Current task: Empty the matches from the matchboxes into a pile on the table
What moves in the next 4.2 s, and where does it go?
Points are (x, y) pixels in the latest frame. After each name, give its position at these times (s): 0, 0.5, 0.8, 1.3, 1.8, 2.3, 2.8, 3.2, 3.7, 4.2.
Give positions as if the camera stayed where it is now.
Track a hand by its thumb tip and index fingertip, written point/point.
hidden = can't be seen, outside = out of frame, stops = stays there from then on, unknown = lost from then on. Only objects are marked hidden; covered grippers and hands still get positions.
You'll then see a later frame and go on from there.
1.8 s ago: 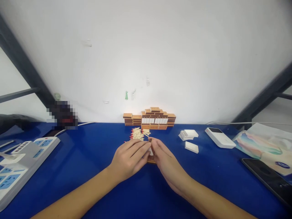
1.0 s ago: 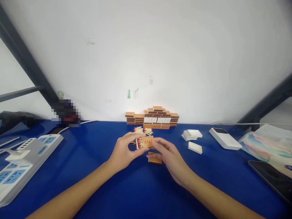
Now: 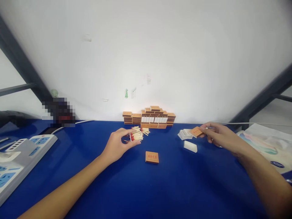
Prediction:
orange matchbox sleeve: (197, 131) (180, 107) (171, 111) stops
white matchbox tray: (136, 136) (133, 132) (133, 134) (134, 137) (133, 133) (144, 131) (144, 130) (143, 130) (144, 131) (145, 127)
left hand: (139, 142)/(137, 130) (136, 138)/(134, 127) (137, 139)/(135, 128) (137, 143)/(136, 130) (136, 139)/(136, 129) (138, 140)/(137, 126) (143, 150)/(145, 145) (142, 149)/(142, 146) (142, 150)/(145, 148) (142, 150)/(145, 149)
right hand: (196, 127)/(199, 131) (182, 110)/(183, 113) (173, 112)/(177, 114) (153, 119)/(155, 124) (134, 129)/(141, 136) (145, 130)/(149, 135) (153, 128)/(151, 129) (150, 129)/(150, 132) (148, 133)/(147, 129) (150, 128)/(151, 129)

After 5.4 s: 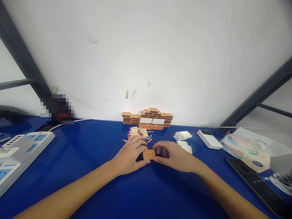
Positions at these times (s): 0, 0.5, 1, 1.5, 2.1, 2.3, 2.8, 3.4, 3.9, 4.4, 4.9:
orange matchbox sleeve: (149, 155) (145, 145) (189, 141) (190, 139) (190, 139) (190, 139) (190, 139) (192, 139) (193, 139) (197, 135) (179, 121)
white matchbox tray: hidden (136, 147) (139, 143) (142, 146) (140, 138) (141, 127) (145, 121) (198, 141) (196, 155) stops
left hand: (150, 162)/(150, 152) (147, 152)/(146, 140) (143, 148)/(143, 137) (146, 152)/(145, 140) (144, 150)/(142, 132) (142, 147)/(141, 139) (142, 149)/(140, 145) (142, 149)/(142, 148) stops
right hand: (155, 157)/(154, 152) (147, 144)/(143, 150) (189, 139)/(193, 142) (199, 139)/(204, 141) (142, 133)/(146, 141) (144, 128)/(144, 129) (152, 124)/(149, 120) (198, 137)/(204, 144) (199, 145)/(195, 144) (193, 134)/(194, 135) (178, 120)/(180, 120)

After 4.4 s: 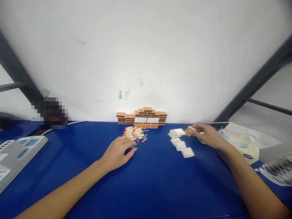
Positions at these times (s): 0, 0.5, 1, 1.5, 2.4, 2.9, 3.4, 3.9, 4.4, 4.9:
orange matchbox sleeve: (189, 131) (172, 119) (174, 122) (167, 123) stops
orange matchbox sleeve: (121, 114) (121, 114) (121, 114) (121, 114) hidden hidden (148, 148) (146, 142) stops
left hand: (135, 148)/(136, 146) (134, 148)/(136, 146) (134, 149)/(137, 147) (133, 148)/(136, 146) (132, 150)/(131, 151) (131, 148)/(130, 149) (127, 140)/(127, 137) (147, 151)/(146, 137) (148, 151)/(135, 143) (146, 151)/(147, 136)
right hand: (186, 131)/(187, 132) (172, 118)/(173, 118) (171, 119)/(171, 117) (168, 123)/(171, 122) (120, 122)/(116, 116) (118, 118)/(115, 114) (148, 162)/(146, 146) (146, 149)/(144, 141) (141, 140)/(138, 142) (145, 140)/(145, 146)

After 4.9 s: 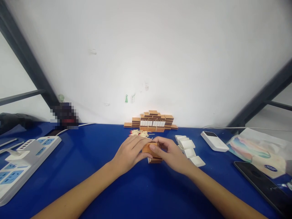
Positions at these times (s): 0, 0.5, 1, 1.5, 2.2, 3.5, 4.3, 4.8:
orange matchbox sleeve: (150, 148) (147, 143) (147, 145) (149, 144) (177, 125) (174, 125) stops
white matchbox tray: hidden (138, 145) (137, 144) (139, 145) (139, 142) (135, 138) (142, 124) (162, 135)
left hand: (152, 156)/(153, 141) (148, 150)/(145, 138) (149, 152)/(147, 136) (148, 153)/(141, 142) (144, 148)/(137, 139) (139, 145)/(136, 131) (139, 147)/(136, 139) (147, 150)/(147, 145)
right hand: (151, 145)/(151, 150) (152, 142)/(148, 142) (154, 143)/(151, 146) (153, 140)/(152, 146) (177, 122)/(181, 125) (135, 136)/(140, 140) (149, 129)/(145, 125) unknown

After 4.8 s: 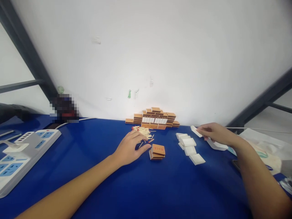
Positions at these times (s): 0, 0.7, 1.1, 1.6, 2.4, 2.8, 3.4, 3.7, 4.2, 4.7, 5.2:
white matchbox tray: (168, 133) (202, 152) stops
orange matchbox sleeve: (158, 149) (156, 147) (156, 142) (156, 143) (167, 131) (183, 120) (179, 120) stops
white matchbox tray: hidden hidden hidden hidden (146, 139) (147, 141) (144, 136) (141, 134) (143, 122) (144, 122) (197, 134)
left hand: (150, 146)/(150, 141) (158, 152)/(155, 143) (153, 140)/(155, 134) (156, 149)/(156, 137) (151, 145)/(147, 134) (152, 148)/(148, 137) (148, 143)/(148, 130) (143, 141)/(144, 129) (137, 130)/(137, 121) (141, 142)/(140, 130) (150, 151)/(148, 138)

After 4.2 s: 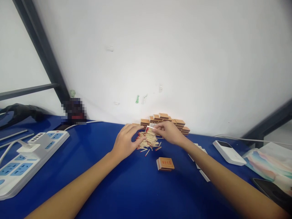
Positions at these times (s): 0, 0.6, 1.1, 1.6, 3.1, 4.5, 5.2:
white matchbox tray: (151, 128) (153, 128) (211, 145) (211, 155) stops
orange matchbox sleeve: (167, 163) (167, 163) (167, 163) (166, 160) (190, 127) stops
white matchbox tray: hidden hidden hidden hidden (153, 149) (148, 132) (204, 138)
left hand: (146, 137)/(146, 127) (149, 150)/(148, 137) (159, 160)/(157, 146) (165, 168)/(164, 157) (156, 157)/(152, 145) (147, 149)/(146, 131) (158, 159)/(157, 144)
right hand: (152, 130)/(154, 134) (162, 133)/(155, 130) (213, 142)/(217, 151) (203, 140)/(203, 144) (189, 125)/(196, 131) (151, 134)/(149, 132) (205, 135)/(214, 145)

